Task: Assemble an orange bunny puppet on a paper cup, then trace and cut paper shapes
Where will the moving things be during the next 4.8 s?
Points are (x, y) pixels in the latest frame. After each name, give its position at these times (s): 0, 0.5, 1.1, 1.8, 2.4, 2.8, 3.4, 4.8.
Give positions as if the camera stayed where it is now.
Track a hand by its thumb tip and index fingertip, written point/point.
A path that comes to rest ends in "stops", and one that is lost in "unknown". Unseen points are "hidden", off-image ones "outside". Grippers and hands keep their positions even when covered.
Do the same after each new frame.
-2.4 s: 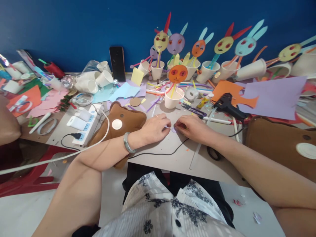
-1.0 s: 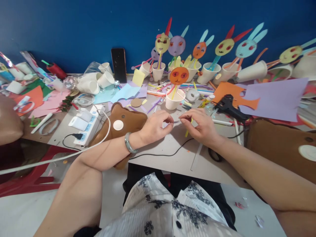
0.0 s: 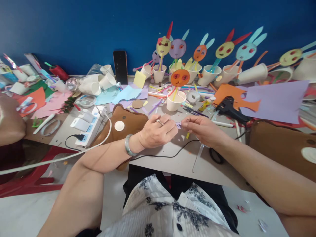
small purple paper cutout: (179, 125) (178, 128) (179, 128) (179, 121) (188, 108) (188, 106) (193, 103) (191, 107)
left hand: (173, 126)/(172, 133) (174, 127)/(174, 125) (175, 129)/(173, 131) (178, 125)/(174, 124) (177, 108)/(168, 87) (181, 106)/(175, 90) (181, 103)/(173, 94) (185, 108)/(176, 98)
right hand: (178, 124)/(184, 127) (175, 130)/(183, 130) (178, 124)/(183, 127) (179, 119)/(184, 122) (187, 107)/(192, 108) (187, 105)/(194, 106) (193, 102)/(200, 104) (187, 105)/(196, 109)

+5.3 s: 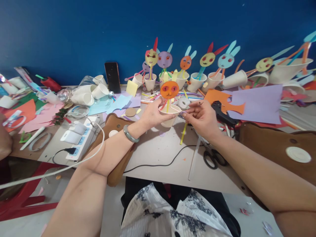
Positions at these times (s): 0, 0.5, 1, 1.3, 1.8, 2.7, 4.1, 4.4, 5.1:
orange bunny puppet in a paper cup: (169, 105) (167, 103) (169, 104) (167, 103) (166, 106) (163, 107) stops
small purple paper cutout: (162, 135) (162, 135) (162, 135) (162, 135) (162, 135) (162, 135) (158, 115) (157, 116) (160, 117)
left hand: (178, 115)/(166, 107) (175, 112)/(164, 104) (176, 115)/(166, 104) (175, 114)/(164, 104) (170, 118)/(165, 104) (148, 107)/(151, 100) (152, 120)/(152, 117) (153, 123)/(154, 120) (157, 121)/(155, 118)
right hand: (178, 113)/(190, 107) (176, 116)/(182, 111) (177, 112)/(183, 116) (178, 112)/(183, 109) (166, 133)/(165, 134) (164, 130)/(164, 133) (159, 118)/(162, 115) (157, 118)/(156, 119) (158, 121)/(163, 121)

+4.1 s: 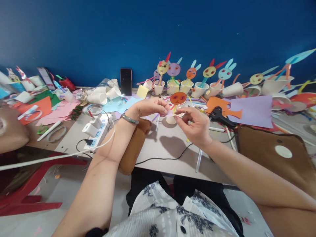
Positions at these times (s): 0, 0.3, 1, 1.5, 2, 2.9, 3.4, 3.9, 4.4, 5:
small purple paper cutout: (171, 114) (170, 115) (171, 116) (171, 113) (163, 111) (160, 109) (162, 110) (161, 113) (162, 110) (166, 112)
left hand: (168, 116)/(167, 115) (168, 119)/(168, 117) (170, 118)/(168, 116) (168, 116)/(168, 114) (154, 116)/(159, 118) (157, 119)/(156, 118) (157, 118)/(157, 117) (158, 116)/(156, 115) (157, 115)/(158, 116) (163, 116)/(161, 117)
right hand: (174, 115)/(175, 113) (172, 114)/(171, 116) (170, 118)/(175, 119) (170, 115)/(174, 117) (165, 115)/(164, 117) (163, 114)/(162, 115) (163, 114)/(163, 114) (165, 117)/(164, 114) (184, 115)/(190, 107) (177, 119)/(182, 101)

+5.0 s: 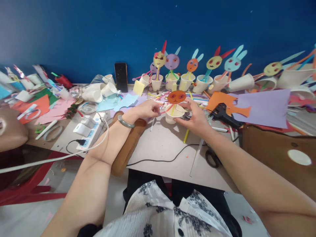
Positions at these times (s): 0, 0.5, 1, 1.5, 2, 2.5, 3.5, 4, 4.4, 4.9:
left hand: (158, 115)/(156, 116) (158, 117)/(158, 116) (158, 114)/(156, 115) (159, 114)/(154, 114) (158, 117)/(157, 114) (158, 117)/(158, 114) (160, 115)/(158, 114) (162, 113)/(158, 113) (162, 113)/(161, 113) (164, 113)/(161, 112)
right hand: (174, 118)/(179, 98) (174, 118)/(179, 98) (173, 118)/(178, 100) (173, 118)/(178, 100) (173, 118)/(178, 100) (173, 117)/(178, 101) (173, 117)/(179, 105) (173, 117)/(180, 103) (174, 117)/(181, 105) (174, 117)/(181, 102)

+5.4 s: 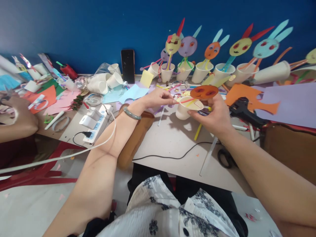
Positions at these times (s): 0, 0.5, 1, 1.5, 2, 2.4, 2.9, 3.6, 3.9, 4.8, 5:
orange bunny puppet in a paper cup: (193, 102) (194, 101) (194, 101) (187, 105) stops
left hand: (176, 104)/(171, 106) (175, 106)/(168, 106) (174, 106)/(168, 106) (194, 107)/(188, 102) (194, 101)/(184, 105) (190, 105)/(187, 101) unknown
right hand: (186, 112)/(197, 95) (187, 112)/(200, 98) (188, 111)/(198, 95) (183, 115)/(191, 94) (181, 117)/(190, 92) (185, 120)/(193, 91) (196, 118)/(194, 111) (193, 113)/(195, 116) (193, 114)/(194, 115) (191, 116)/(196, 94) (184, 118)/(191, 93)

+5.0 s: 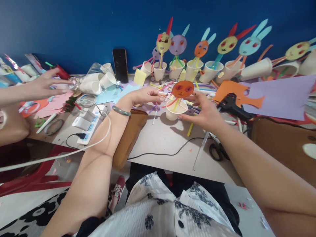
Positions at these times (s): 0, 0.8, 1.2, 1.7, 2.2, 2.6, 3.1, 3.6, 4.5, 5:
left hand: (165, 102)/(161, 104) (161, 112)/(156, 109) (161, 112)/(155, 109) (160, 112)/(158, 110) (160, 113)/(160, 111) (158, 116)/(159, 112) (161, 112)/(158, 110) (162, 112)/(158, 109) (161, 116)/(163, 108) (162, 111)/(156, 109)
right hand: (177, 115)/(182, 91) (175, 115)/(181, 94) (175, 115)/(182, 96) (175, 115)/(183, 97) (176, 115)/(183, 98) (175, 115)/(183, 99) (175, 115)/(182, 97) stops

